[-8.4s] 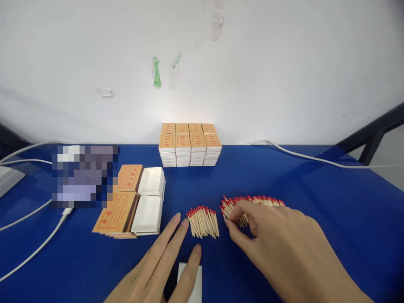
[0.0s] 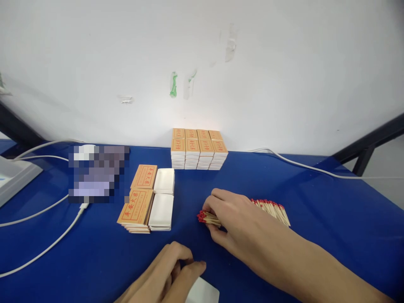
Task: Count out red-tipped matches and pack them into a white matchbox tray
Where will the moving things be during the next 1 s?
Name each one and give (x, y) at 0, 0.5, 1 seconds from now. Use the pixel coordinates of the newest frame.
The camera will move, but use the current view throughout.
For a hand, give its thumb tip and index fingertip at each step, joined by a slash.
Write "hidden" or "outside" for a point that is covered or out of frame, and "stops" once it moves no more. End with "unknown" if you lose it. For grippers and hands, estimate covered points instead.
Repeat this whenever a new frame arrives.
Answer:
small bunch of red-tipped matches: (211, 219) (222, 218) (214, 267)
right hand: (216, 219)/(213, 230) (224, 218)/(223, 226) (221, 267)/(216, 276)

